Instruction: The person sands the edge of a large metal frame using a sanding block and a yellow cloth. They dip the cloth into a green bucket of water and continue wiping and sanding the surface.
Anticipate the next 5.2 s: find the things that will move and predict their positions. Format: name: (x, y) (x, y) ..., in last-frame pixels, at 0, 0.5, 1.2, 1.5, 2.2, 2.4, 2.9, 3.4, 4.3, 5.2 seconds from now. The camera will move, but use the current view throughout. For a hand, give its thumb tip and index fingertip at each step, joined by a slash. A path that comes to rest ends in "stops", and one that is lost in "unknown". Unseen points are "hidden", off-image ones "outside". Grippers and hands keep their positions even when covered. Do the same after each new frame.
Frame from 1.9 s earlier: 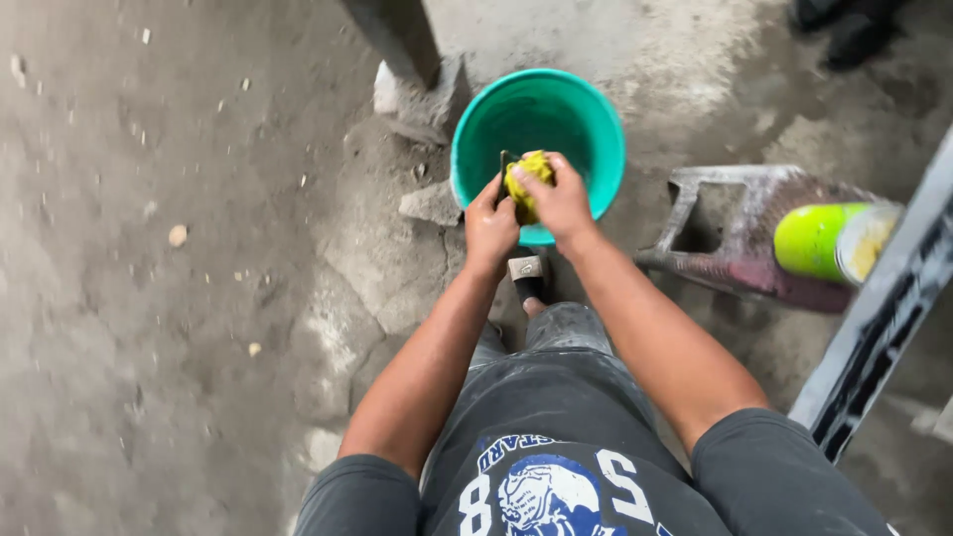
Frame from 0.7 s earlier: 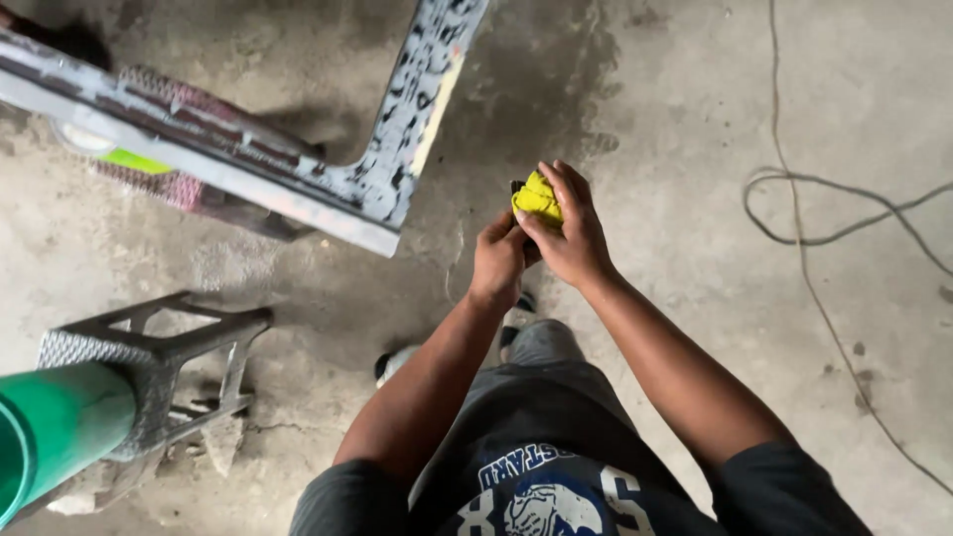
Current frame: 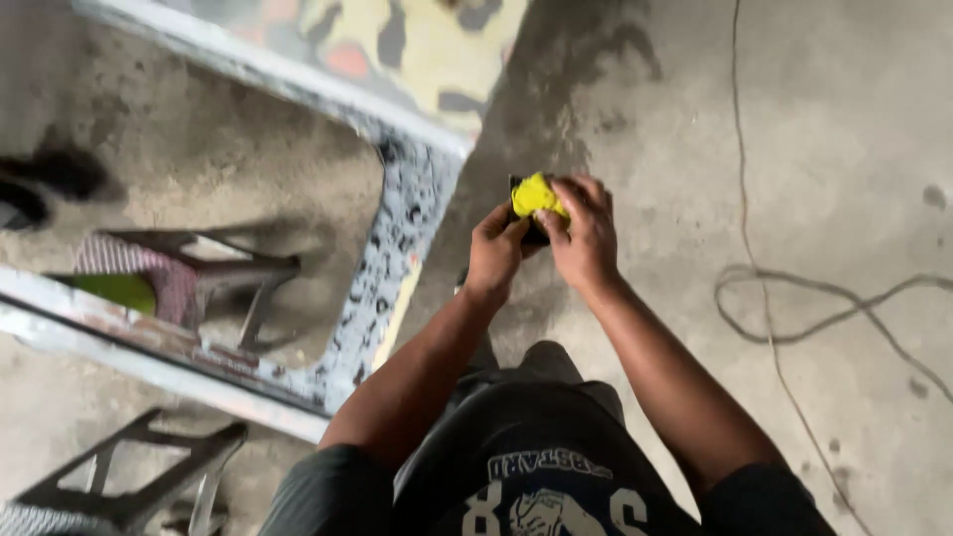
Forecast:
yellow and dark grey cloth: (538, 197) outside outside outside outside outside outside outside outside outside
small black sanding block: (526, 210) (561, 51) outside outside outside outside outside outside outside outside
left hand: (523, 221)/(531, 199) (560, 57)/(561, 44) outside outside outside outside outside outside outside outside
right hand: (547, 206)/(555, 175) outside outside outside outside outside outside outside outside outside

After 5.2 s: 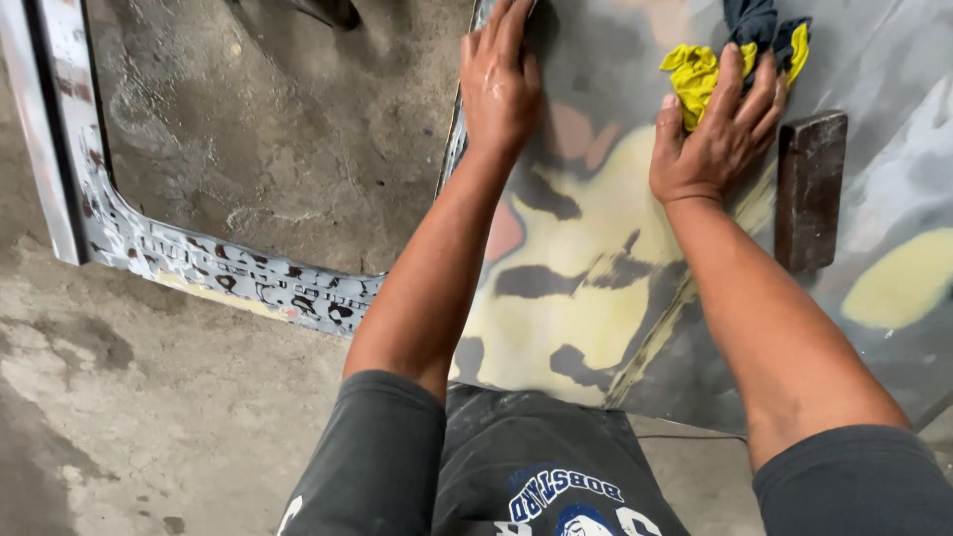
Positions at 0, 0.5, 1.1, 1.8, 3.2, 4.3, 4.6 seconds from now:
yellow and dark grey cloth: (737, 60) (725, 67) (726, 69) (723, 72) (675, 68) (687, 33) (681, 23)
small black sanding block: (521, 12) hidden hidden (488, 119) hidden (540, 24) (526, 61)
left hand: (522, 61)/outside (520, 38)/(521, 1) (525, 45)/(521, 21) (487, 158)/(480, 110) (531, 56)/(532, 1) (541, 65)/(542, 0) (528, 103)/(526, 44)
right hand: (669, 106)/(734, 48) (662, 112)/(723, 56) (660, 115)/(722, 62) (657, 116)/(717, 60) (623, 105)/(663, 43) (634, 85)/(664, 15) (630, 84)/(661, 11)

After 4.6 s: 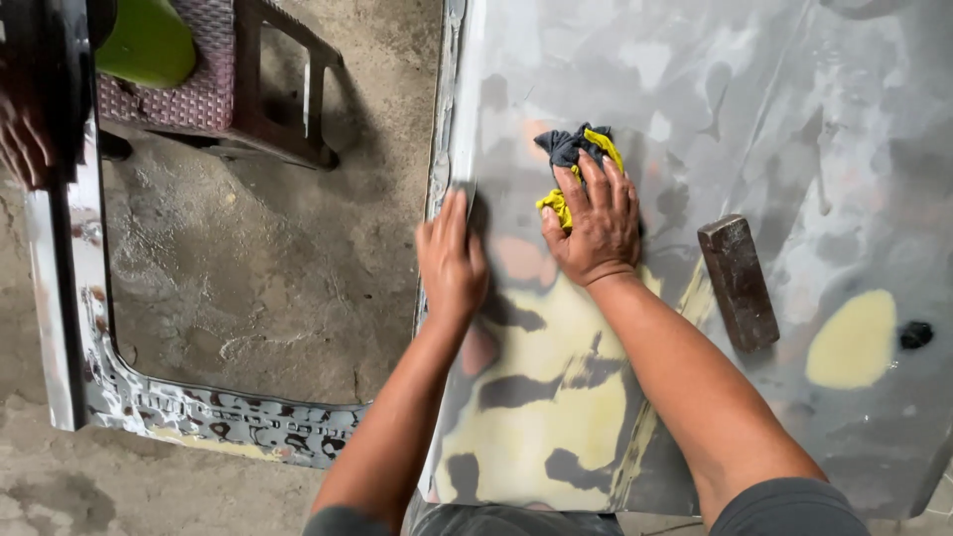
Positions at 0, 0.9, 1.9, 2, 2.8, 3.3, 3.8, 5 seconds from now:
small black sanding block: (462, 205) (478, 99) (490, 99) (498, 126) (492, 223) (484, 233) (485, 220) (473, 267)
left hand: (469, 235)/(459, 194) (488, 136)/(477, 90) (511, 142)/(488, 94) (520, 168)/(491, 119) (514, 262)/(486, 216) (512, 276)/(477, 230) (514, 263)/(478, 216) (501, 312)/(467, 264)

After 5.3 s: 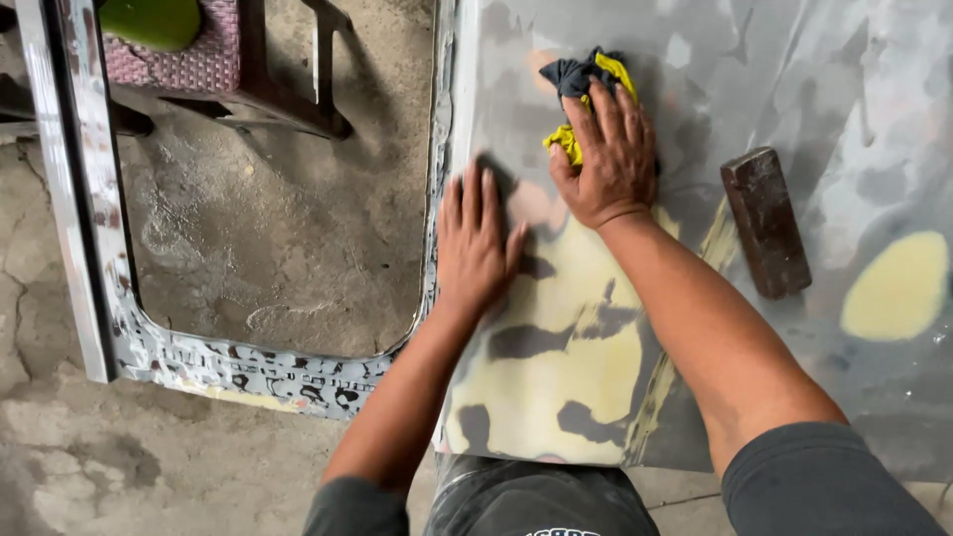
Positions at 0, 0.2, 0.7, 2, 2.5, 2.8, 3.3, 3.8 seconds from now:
yellow and dark grey cloth: (587, 98) (600, 90) (573, 316) (942, 363) outside (946, 355) (907, 386) (832, 436)
small black sanding block: (488, 182) (504, 163) (492, 346) (789, 349) (832, 328) (816, 380) (789, 375) (736, 428)
left hand: (524, 225)/(485, 172) (537, 211)/(498, 152) (519, 390)/(489, 338) (820, 389)/(808, 342) (869, 374)/(856, 326) (817, 425)/(831, 374) (797, 422)/(798, 369) (712, 463)/(744, 432)
right hand: (556, 151)/(571, 91) (561, 137)/(576, 78) (557, 362)/(556, 324) (895, 379)/(939, 358) (914, 381)/outside (899, 377)/(942, 350) (859, 413)/(889, 386) (802, 460)/(831, 431)

